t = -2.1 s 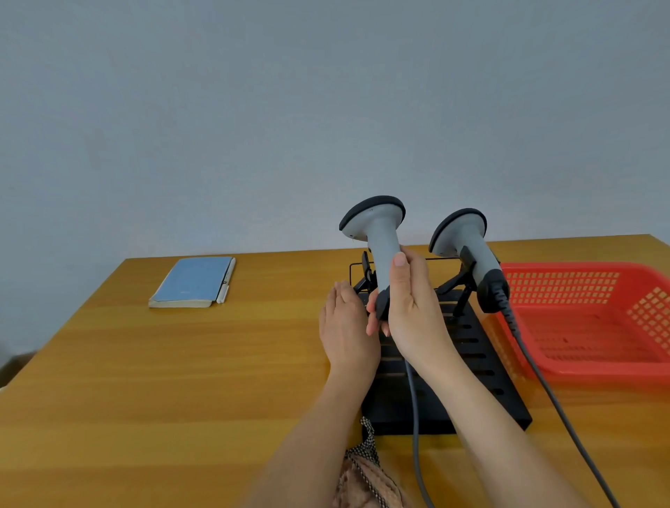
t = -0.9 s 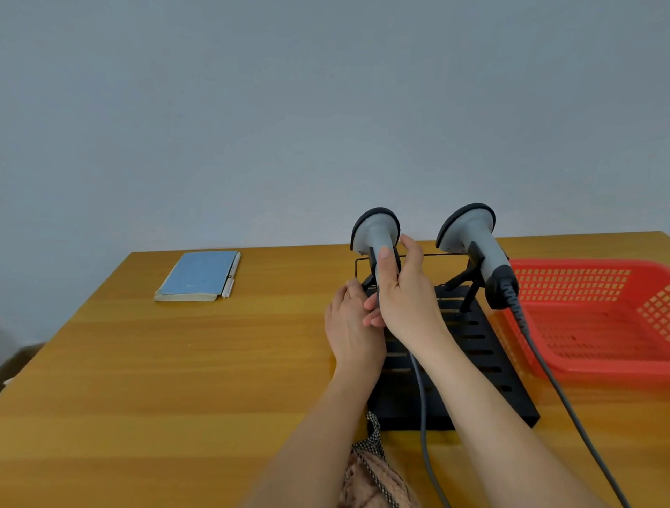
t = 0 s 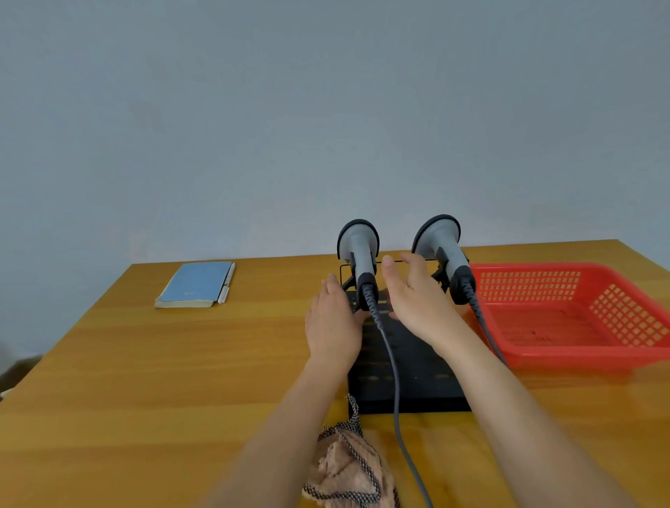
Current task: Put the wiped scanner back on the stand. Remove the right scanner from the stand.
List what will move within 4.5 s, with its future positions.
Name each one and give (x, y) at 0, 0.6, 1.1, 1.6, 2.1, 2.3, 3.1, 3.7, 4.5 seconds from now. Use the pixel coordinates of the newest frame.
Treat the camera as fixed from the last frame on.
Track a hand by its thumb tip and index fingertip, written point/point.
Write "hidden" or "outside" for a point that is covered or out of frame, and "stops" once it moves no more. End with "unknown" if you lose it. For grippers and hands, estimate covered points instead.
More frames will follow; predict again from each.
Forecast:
gray corded barcode scanner: (448, 250) (448, 250) (448, 250) (448, 250) (450, 245) (449, 244) (451, 248) (467, 223) (498, 225)
left hand: (362, 311)/(329, 271) (388, 256)/(374, 207) (441, 300)/(411, 265) (455, 304)/(400, 268) (445, 295)/(417, 264) (435, 293)/(423, 278) (444, 287)/(428, 276) (441, 288)/(423, 279) (449, 306)/(412, 264)
right hand: (382, 255)/(396, 247) (456, 220)/(448, 229) (490, 228)/(481, 235) (463, 244)/(468, 247) (450, 241)/(456, 253) (441, 243)/(447, 263) (432, 249)/(448, 261) (457, 224)/(470, 227) (487, 237)/(483, 274)

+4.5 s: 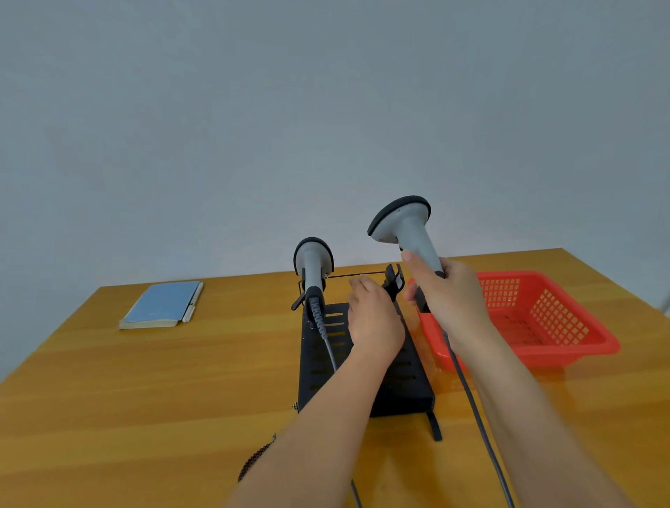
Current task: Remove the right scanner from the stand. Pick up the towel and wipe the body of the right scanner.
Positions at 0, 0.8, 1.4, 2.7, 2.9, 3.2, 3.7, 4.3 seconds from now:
gray corded barcode scanner: (414, 240) (417, 289) (350, 352) (276, 408) (281, 404) (281, 406) (291, 392) (295, 391)
left hand: (395, 315)/(361, 277) (339, 297)/(347, 288) (262, 296)/(274, 298) (159, 235)/(256, 255) (162, 235)/(257, 256) (160, 235)/(258, 256) (157, 234)/(251, 252) (170, 239)/(257, 268)
right hand: (408, 250)/(407, 283) (390, 304)/(393, 289) (370, 327)/(341, 332) (310, 384)/(292, 377) (303, 409)/(284, 375) (298, 417)/(288, 381) (297, 404)/(268, 372) (297, 406)/(268, 368)

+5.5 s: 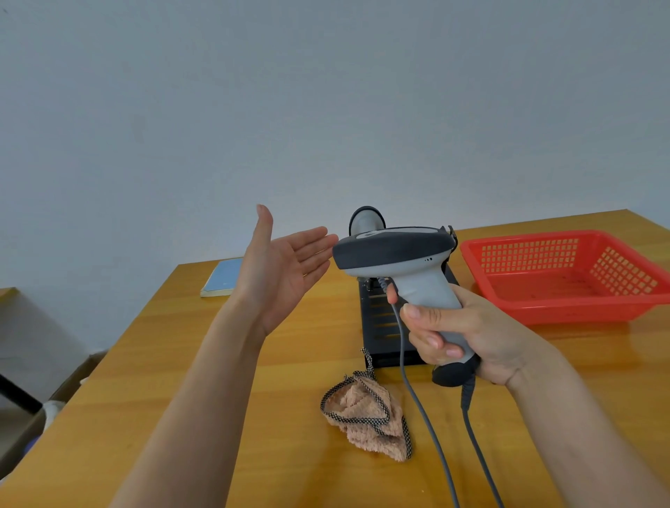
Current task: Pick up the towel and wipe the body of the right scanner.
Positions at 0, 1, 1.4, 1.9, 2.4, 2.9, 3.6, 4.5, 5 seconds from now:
gray corded barcode scanner: (419, 283) (415, 285) (418, 286) (416, 293) (413, 293) (399, 293) (327, 327) (305, 320) (312, 284)
pink towel with checkered trim: (365, 415) (365, 415) (365, 415) (365, 415) (365, 415) (365, 415) (365, 415) (367, 428) (362, 303)
left hand: (265, 205)/(327, 233) (263, 206)/(326, 233) (268, 207)/(329, 234) (265, 209)/(327, 235) (261, 208)/(324, 234) (313, 266)/(327, 264) (343, 328)/(351, 332) (314, 316)/(331, 307) (329, 282)/(350, 268)
right hand: (400, 312)/(384, 307) (394, 309)/(370, 296) (400, 314)/(370, 294) (397, 325)/(385, 319) (397, 324)/(372, 314) (421, 260)/(371, 330) (332, 312)/(325, 309) (362, 396)/(360, 403) (365, 267)/(361, 263)

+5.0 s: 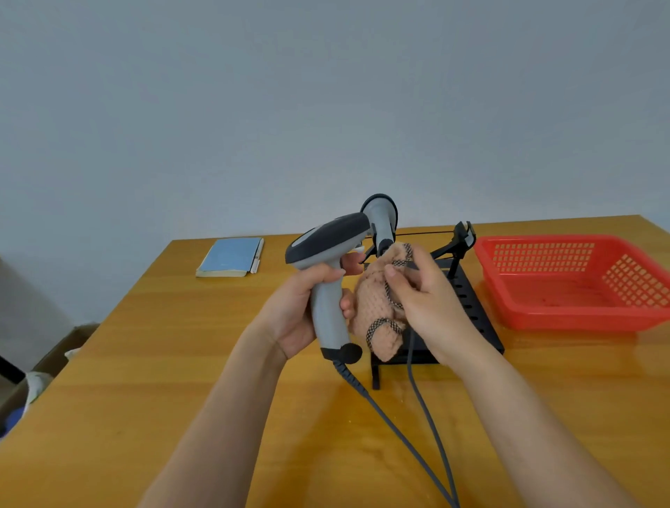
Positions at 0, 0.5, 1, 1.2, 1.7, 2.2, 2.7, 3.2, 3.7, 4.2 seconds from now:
gray corded barcode scanner: (327, 277) (333, 282) (331, 281) (327, 279) (340, 268) (345, 265) (345, 280) (346, 283) (344, 280) (349, 276)
pink towel with checkered trim: (380, 301) (391, 286) (369, 310) (369, 299) (351, 285) (357, 284) (381, 279) (384, 275) (385, 273) (392, 273)
left hand: (346, 277)/(367, 261) (359, 275)/(356, 271) (327, 246)/(361, 258) (285, 230)/(347, 248) (300, 243)/(363, 249) (310, 244)/(372, 255) (312, 240)/(374, 255) (312, 246)/(370, 260) (307, 245)/(367, 255) (311, 245)/(373, 260)
right hand: (384, 262)/(379, 257) (421, 242)/(374, 252) (351, 282)/(352, 272) (362, 271)/(361, 267) (338, 288)/(335, 280) (342, 279)/(343, 272) (349, 263)/(359, 261) (358, 255)/(366, 254) (357, 251)/(366, 255) (362, 249)/(375, 248)

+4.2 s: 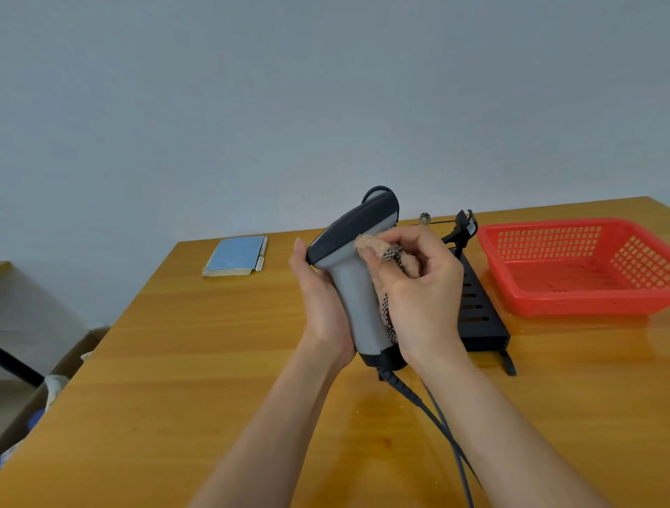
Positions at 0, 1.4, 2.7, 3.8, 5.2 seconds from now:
gray corded barcode scanner: (350, 268) (350, 263) (350, 258) (354, 254) (360, 252)
left hand: (310, 239)/(373, 251) (304, 227)/(379, 239) (303, 220)/(367, 238) (300, 214)/(374, 232) (326, 213)/(384, 225)
right hand: (360, 240)/(372, 239) (366, 248)/(374, 249) (378, 234)/(373, 251) (381, 241)/(379, 246) (378, 241)/(382, 239)

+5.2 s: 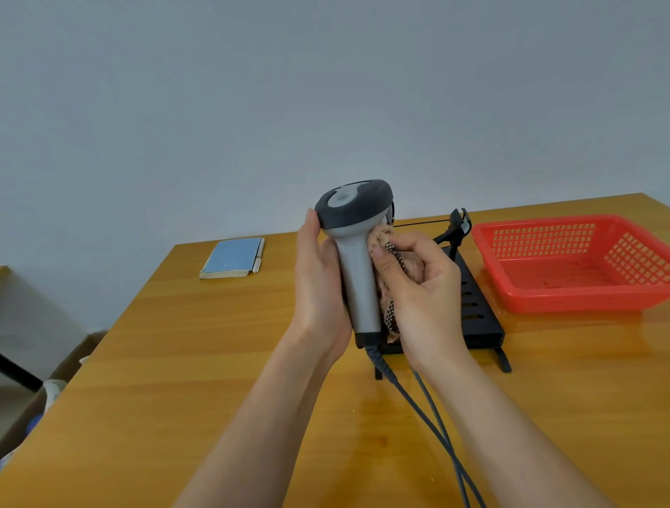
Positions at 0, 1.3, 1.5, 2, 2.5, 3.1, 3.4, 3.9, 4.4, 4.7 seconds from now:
gray corded barcode scanner: (354, 251) (343, 243) (336, 240) (334, 246) (332, 247) (337, 244) (345, 239) (341, 237) (330, 237) (330, 237)
pink towel with checkered trim: (393, 267) (379, 278) (377, 282) (368, 288) (369, 289) (373, 296) (380, 289) (378, 283) (370, 290) (368, 288)
left hand: (320, 213)/(378, 224) (348, 208)/(373, 214) (362, 219)/(373, 216) (341, 220)/(365, 221) (344, 225)/(365, 224) (333, 198)/(362, 213) (346, 218)/(366, 223) (339, 223)/(375, 227) (319, 213)/(358, 221) (319, 203)/(357, 219)
right hand: (371, 240)/(375, 238) (365, 250)/(356, 244) (369, 236)/(354, 255) (359, 251)/(347, 238) (360, 256)/(349, 239) (358, 263)/(350, 272) (365, 244)/(358, 250) (368, 234)/(364, 244) (339, 270)/(358, 277) (335, 283)/(353, 275)

